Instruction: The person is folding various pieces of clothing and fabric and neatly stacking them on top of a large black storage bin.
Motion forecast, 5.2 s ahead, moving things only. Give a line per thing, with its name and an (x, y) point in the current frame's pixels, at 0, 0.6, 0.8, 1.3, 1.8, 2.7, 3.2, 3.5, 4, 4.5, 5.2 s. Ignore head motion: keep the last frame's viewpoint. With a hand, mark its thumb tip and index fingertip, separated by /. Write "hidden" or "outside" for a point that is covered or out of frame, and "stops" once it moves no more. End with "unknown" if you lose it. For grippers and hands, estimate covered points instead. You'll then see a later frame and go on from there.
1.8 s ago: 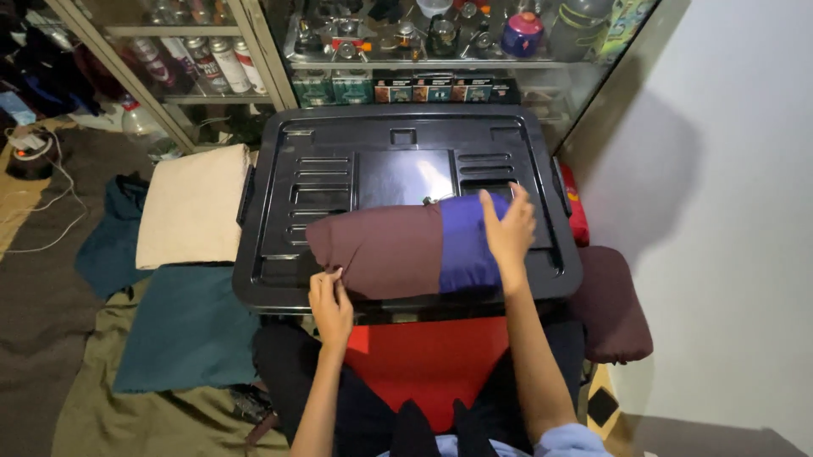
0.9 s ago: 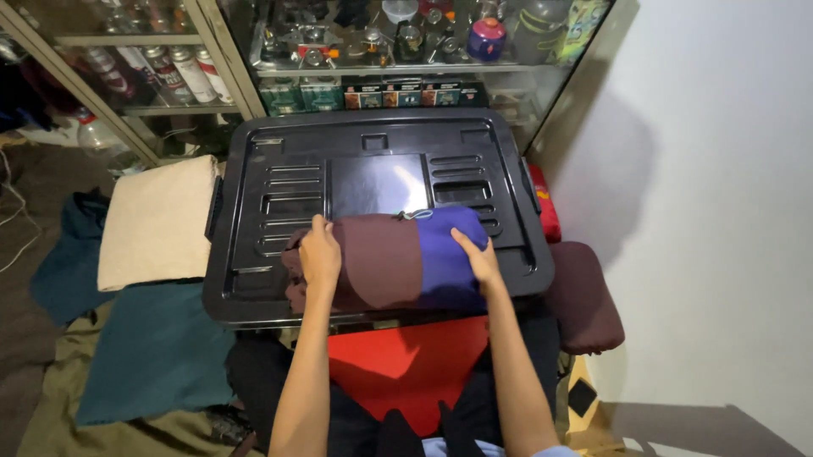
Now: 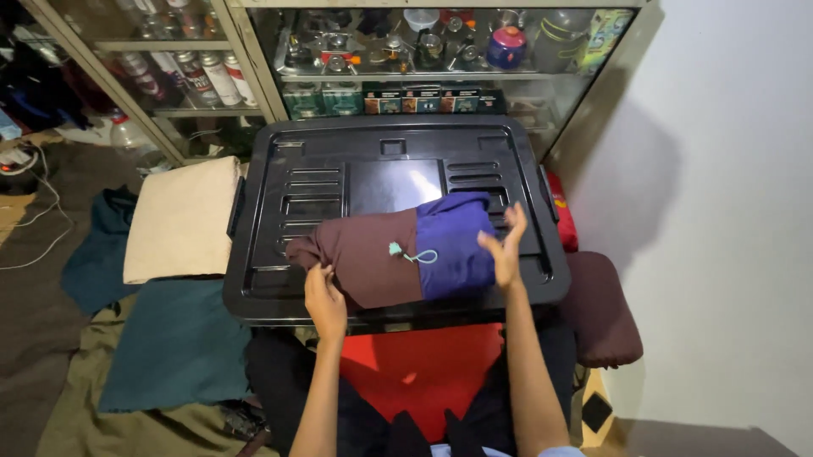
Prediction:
maroon drawstring stuff sack: (362, 259) (367, 259) (368, 261) (356, 236) (354, 258) stops
purple rolled sleeping bag: (455, 246) (451, 252) (451, 254) (441, 232) (443, 254) (442, 258) (446, 253) (443, 254) (446, 259) (446, 255) (454, 253)
left hand: (326, 277)/(328, 267) (361, 219)/(340, 216) (346, 225)/(343, 222) (318, 221)/(323, 223) (331, 279)/(325, 279) (330, 231)/(335, 234) (330, 274)/(334, 274) (335, 278)/(338, 277) (349, 218)/(340, 217) (335, 219)/(337, 226) (341, 288)/(340, 289)
right hand: (480, 236)/(518, 206) (435, 212)/(451, 224) (437, 212)/(452, 226) (456, 211)/(462, 230) (466, 217)/(480, 209) (465, 227)/(484, 234) (480, 261)/(498, 246) (465, 196)/(496, 196) (447, 217)/(482, 216) (464, 227)/(481, 228) (478, 212)/(503, 191)

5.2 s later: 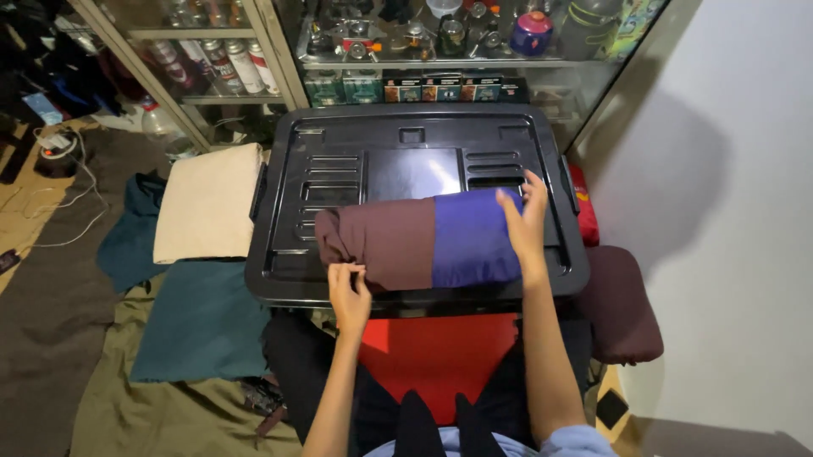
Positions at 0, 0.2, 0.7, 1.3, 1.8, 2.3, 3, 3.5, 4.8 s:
maroon drawstring stuff sack: (380, 244) (384, 241) (388, 243) (376, 250) (378, 248) (375, 227) (387, 229) (379, 236) (367, 212)
purple rolled sleeping bag: (474, 239) (472, 239) (472, 243) (459, 244) (457, 241) (467, 226) (467, 228) (456, 234) (458, 216)
left hand: (361, 270)/(361, 271) (364, 257)/(355, 251) (368, 208)/(365, 212) (333, 234)/(339, 232) (359, 200)/(351, 211) (363, 251)/(352, 235) (372, 205)/(370, 192) (346, 213)/(351, 215) (343, 239)/(343, 225)
right hand: (500, 198)/(527, 178) (463, 195)/(490, 191) (464, 205)/(491, 201) (467, 205)/(489, 204) (476, 205)/(495, 198) (520, 202)/(536, 206) (480, 197)/(495, 199) (481, 197)/(496, 199) (498, 217)/(515, 197)

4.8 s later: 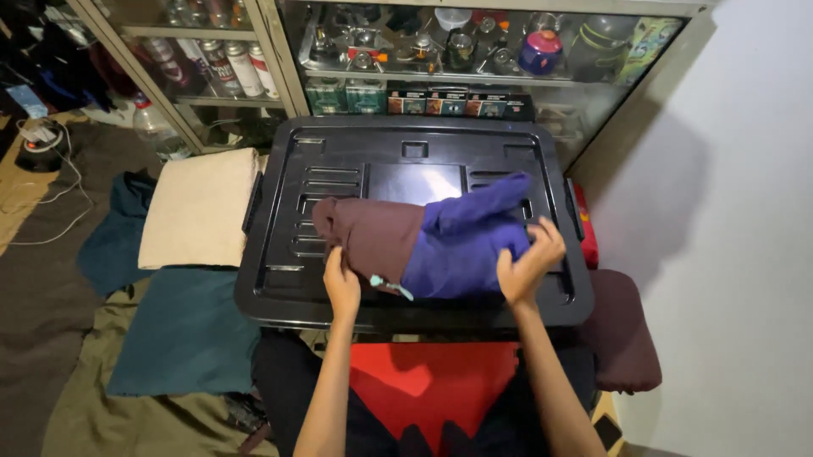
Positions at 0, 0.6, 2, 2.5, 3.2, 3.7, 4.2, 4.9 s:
maroon drawstring stuff sack: (370, 237) (377, 256) (300, 271) (306, 274) stops
purple rolled sleeping bag: (465, 245) (462, 271) (440, 270) (449, 270) (455, 250) (481, 249) (500, 202) (527, 158)
left hand: (342, 262)/(343, 247) (383, 248)/(362, 229) (246, 273)/(230, 276) (404, 303)/(382, 242) (439, 289)/(408, 257) (459, 301)/(442, 268) (471, 248)/(448, 221) (518, 196)/(498, 183)
right hand: (508, 251)/(527, 231) (471, 259)/(468, 240) (477, 263)/(475, 244) (475, 268)/(478, 244) (495, 271)/(496, 229) (486, 287)/(508, 278) (482, 287)/(507, 238) (547, 218)/(560, 188)

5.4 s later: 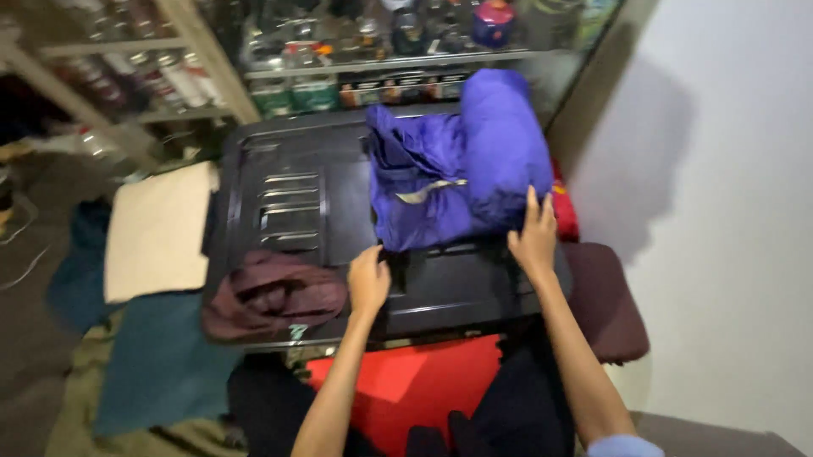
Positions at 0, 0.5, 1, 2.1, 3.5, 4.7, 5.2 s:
maroon drawstring stuff sack: (273, 296) (275, 299) (342, 293) (382, 156) (311, 210) (317, 266) (322, 265)
left hand: (383, 262)/(382, 247) (275, 332)/(264, 321) (341, 330)/(351, 321) (343, 244)/(329, 235) (177, 184)/(183, 167) (334, 305)/(311, 280) (309, 273)/(308, 253)
right hand: (515, 232)/(532, 186) (365, 315)/(357, 307) (389, 332)/(379, 332) (465, 257)/(466, 246) (398, 153)/(382, 142) (339, 301)/(337, 274) (328, 257)/(321, 248)

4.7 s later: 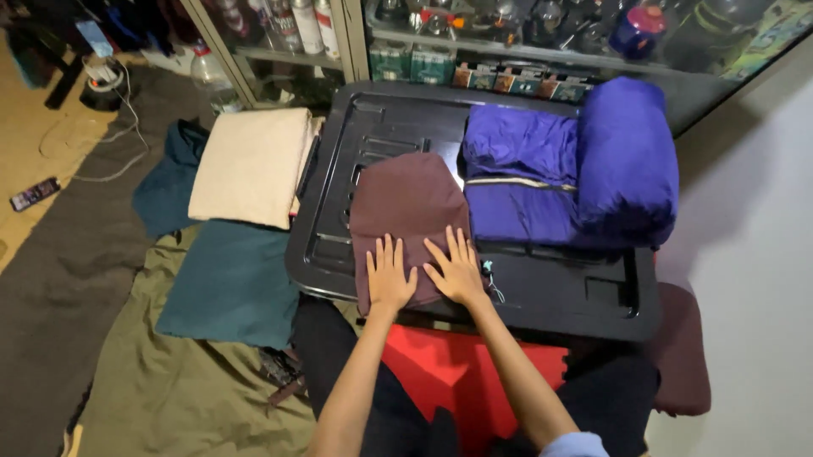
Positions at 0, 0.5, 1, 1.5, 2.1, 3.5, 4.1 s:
maroon drawstring stuff sack: (408, 228) (413, 227) (411, 225) (407, 228) (408, 232) (505, 174) (489, 251)
left hand: (415, 269)/(399, 240) (399, 233)/(403, 213) (401, 228)/(388, 194) (397, 217)/(397, 188) (394, 214)/(371, 179) (395, 126)/(390, 131) (410, 299)/(408, 290)
right hand: (425, 266)/(427, 241) (424, 222)/(419, 212) (420, 217)/(426, 192) (413, 218)/(402, 194) (416, 205)/(432, 178) (627, 157)/(624, 153) (569, 307)/(558, 291)

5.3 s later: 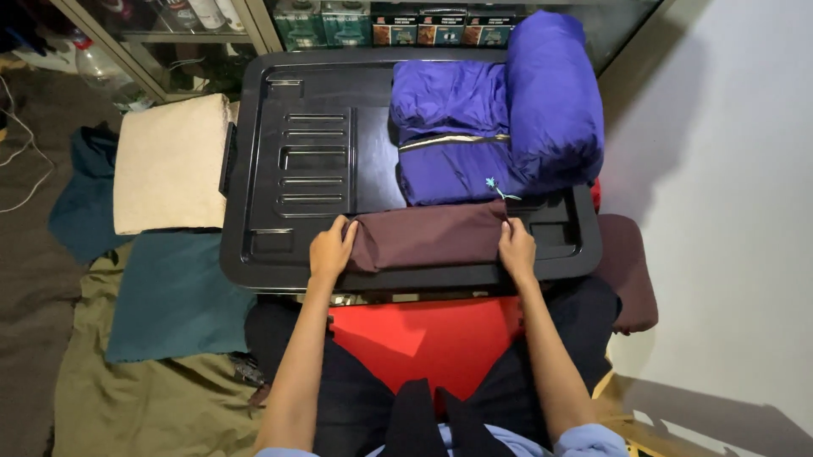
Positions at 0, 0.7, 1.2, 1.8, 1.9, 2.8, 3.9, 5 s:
maroon drawstring stuff sack: (426, 236) (427, 237) (431, 238) (431, 237) (433, 232) (343, 200) (360, 227) (357, 231)
left hand: (356, 224)/(350, 228) (385, 228)/(393, 215) (391, 244)/(396, 224) (373, 248)/(368, 238) (374, 254)/(371, 244) (355, 280)/(358, 264) (353, 279)/(349, 279) (349, 297)/(360, 284)
right hand: (506, 223)/(505, 222) (467, 228)/(473, 209) (489, 229)/(500, 205) (485, 220)/(486, 207) (494, 213)/(487, 200) (417, 189)/(410, 190) (400, 270)/(408, 278) (395, 298)/(388, 276)

